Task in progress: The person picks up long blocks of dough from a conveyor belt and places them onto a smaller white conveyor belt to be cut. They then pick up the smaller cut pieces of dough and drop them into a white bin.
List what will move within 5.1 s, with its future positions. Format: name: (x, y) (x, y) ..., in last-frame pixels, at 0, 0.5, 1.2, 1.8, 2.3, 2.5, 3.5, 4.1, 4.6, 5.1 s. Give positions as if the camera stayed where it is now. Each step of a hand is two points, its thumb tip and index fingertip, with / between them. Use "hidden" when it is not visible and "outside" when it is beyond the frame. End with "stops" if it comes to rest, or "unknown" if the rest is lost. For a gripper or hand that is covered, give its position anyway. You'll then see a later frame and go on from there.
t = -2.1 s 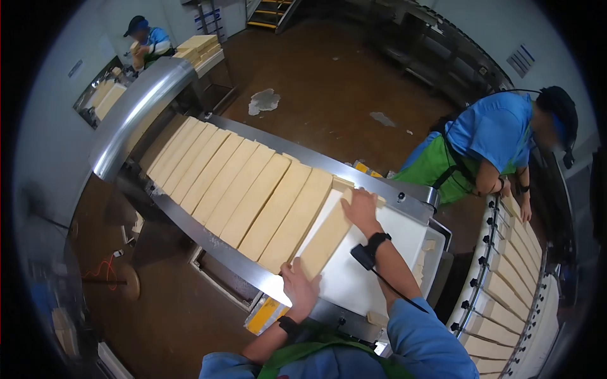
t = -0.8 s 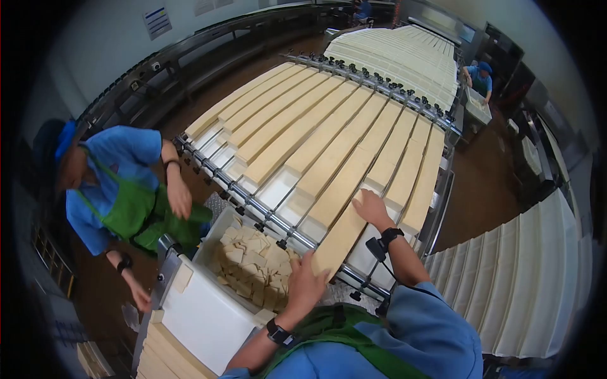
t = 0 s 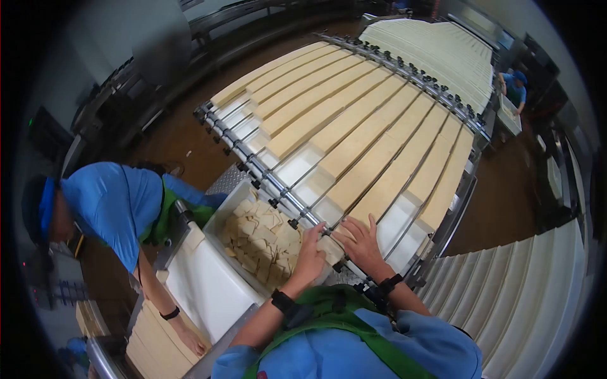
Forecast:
long dough block: (368, 210) (371, 203) (370, 201) (376, 200) stops
long dough block: (180, 324) (180, 324) (180, 324) (180, 324) (189, 307) (191, 307) (219, 290) (346, 244) (390, 230) (392, 229)
left hand: (320, 252)/(324, 225) (257, 283)/(252, 272) (253, 302)/(250, 293) (236, 316)/(229, 308) (203, 345)/(190, 353) (200, 344)/(187, 351) (213, 328)/(193, 322) (316, 297)/(298, 265) (375, 261)/(361, 240) (363, 265)/(361, 235)
right hand: (342, 245)/(336, 232) (340, 245)/(335, 238) (339, 243)/(331, 239) (336, 238)/(326, 220) (183, 303)/(171, 295) (163, 305)/(150, 296) (197, 273)/(202, 259) (391, 206)/(397, 198) (405, 201)/(417, 192) (371, 265)/(373, 239)

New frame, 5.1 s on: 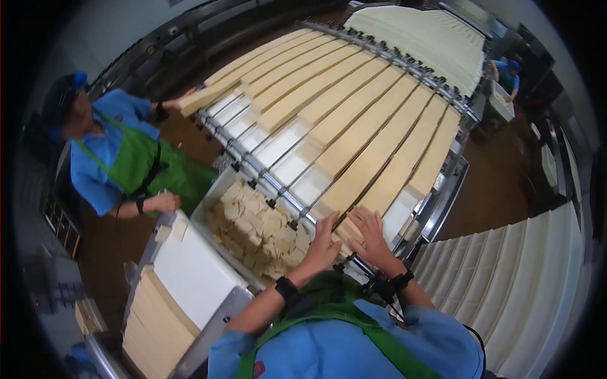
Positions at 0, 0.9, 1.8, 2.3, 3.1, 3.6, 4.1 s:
long dough block: (372, 207) (378, 192) hidden hidden hidden (372, 197) (372, 197)
long dough block: (169, 305) (169, 305) (182, 292) (186, 289) (206, 271) (283, 229) (386, 239)
left hand: (340, 243)/(337, 212) (247, 265)/(237, 248) (195, 324)/(179, 333) (197, 321)/(182, 328) (203, 308)/(182, 305) (248, 267)/(226, 246) (366, 281)/(353, 252)
right hand: (348, 243)/(349, 216) (345, 242)/(334, 228) (155, 283)/(147, 273) (153, 278)/(150, 269) (181, 247)/(185, 236) (312, 202)/(324, 189) (411, 190)/(410, 190)

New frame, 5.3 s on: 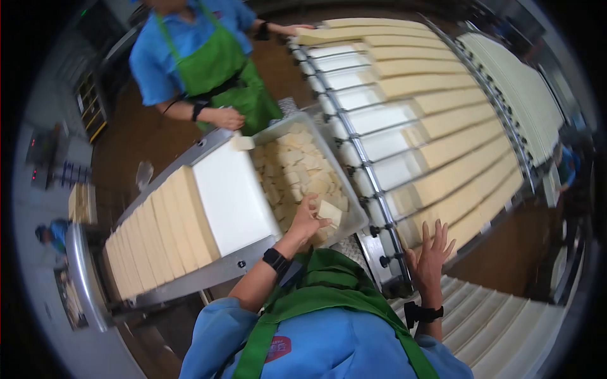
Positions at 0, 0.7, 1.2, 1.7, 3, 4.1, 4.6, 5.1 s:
long dough block: (193, 216) (207, 210) (210, 212) (234, 199) (378, 113) (409, 103) (400, 108) (400, 108)
long dough block: hidden (195, 226) (195, 226) (195, 226) (195, 226) (195, 226) (213, 211) (228, 209)
left hand: (326, 220)/(316, 198) (216, 253)/(193, 254) (221, 252)/(197, 250) (225, 240)/(198, 232) (357, 116)/(346, 97) (290, 229)/(290, 211) (211, 259)/(192, 262) (212, 251)/(189, 254)
right hand: (406, 253)/(423, 224) (187, 187)/(181, 172) (185, 183)/(183, 172) (223, 158)/(232, 146) (388, 111)/(403, 100) (353, 120)/(351, 116) (254, 158)/(246, 146) (176, 187)/(169, 174)

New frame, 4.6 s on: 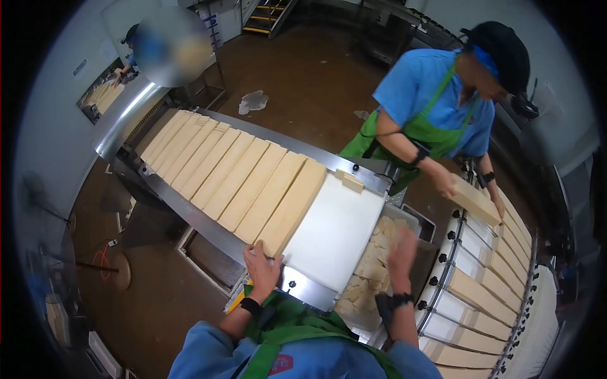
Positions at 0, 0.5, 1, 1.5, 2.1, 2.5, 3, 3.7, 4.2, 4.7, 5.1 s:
long dough block: (292, 207) (301, 218) (331, 232) (335, 243) (433, 295) (432, 294) (451, 305) (458, 310) (460, 309) stops
left hand: (277, 256)/(259, 240) (285, 252)/(263, 231) (298, 253)/(285, 227) (315, 263)/(314, 239) (434, 312)/(453, 289) (440, 312)/(459, 289) (451, 302)/(463, 287) (398, 293)/(409, 283) (321, 264)/(323, 260) (328, 286)/(326, 280) (325, 292)/(321, 294)
right hand: (395, 240)/(399, 227) (307, 172)/(313, 157) (357, 198)/(372, 189) (392, 247)/(410, 245) (475, 308)/(477, 311) (470, 306)/(472, 314) (457, 306)/(470, 306) (442, 301)/(449, 296) (443, 301)/(449, 297) (444, 300)/(448, 296) (445, 295)/(450, 293)

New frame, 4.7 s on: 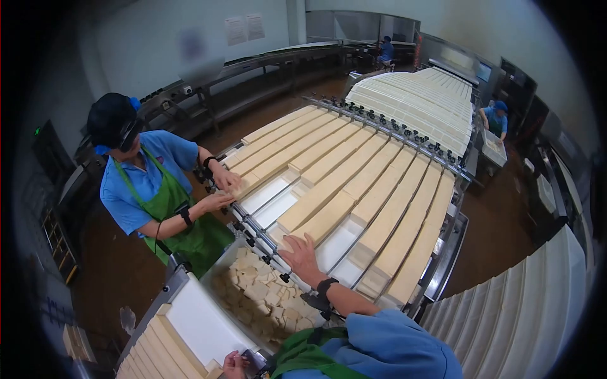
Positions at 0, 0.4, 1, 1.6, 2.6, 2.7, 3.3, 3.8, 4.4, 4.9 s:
long dough block: hidden hidden (170, 361) (170, 361) (172, 358) (172, 359) (189, 339) (219, 305) (329, 250) (333, 237)
left hand: (237, 356)/(238, 353) (248, 357)/(253, 359) (248, 358)/(250, 358) outside (200, 377)/outside (201, 376)/outside (203, 365)/(183, 362) (219, 338)/(198, 328) (312, 273)/(300, 256) (299, 270)/(300, 246)
right hand: (282, 257)/(280, 251) (281, 252)/(280, 247) (286, 254)/(281, 251) (281, 255)/(276, 237) (158, 333)/(153, 325) (158, 333)/(152, 326) (189, 305)/(189, 291) (233, 283)/(239, 264) (345, 225)/(355, 217) (306, 274)/(306, 251)

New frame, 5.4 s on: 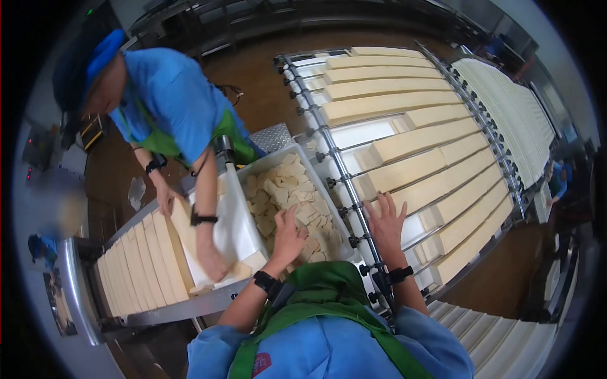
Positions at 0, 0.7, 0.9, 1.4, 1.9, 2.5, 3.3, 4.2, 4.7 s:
long dough block: (169, 258) (189, 248) (193, 243) (201, 244) (230, 231) (240, 230) (380, 237) (409, 222) (405, 225)
left hand: (301, 230)/(294, 205) (196, 294)/(180, 299) (195, 287)/(176, 289) (197, 284)/(177, 286) (204, 275)/(182, 264) (224, 271)/(204, 254) (373, 265)/(374, 238) (377, 253)/(394, 231) (325, 245)/(330, 218)
right hand: (369, 218)/(364, 205) (208, 237)/(199, 225) (174, 230)/(169, 219) (164, 222)/(166, 209) (212, 199)/(221, 188) (248, 210)/(263, 193) (423, 210)/(433, 210) (377, 256)/(392, 234) (378, 257)/(376, 244)

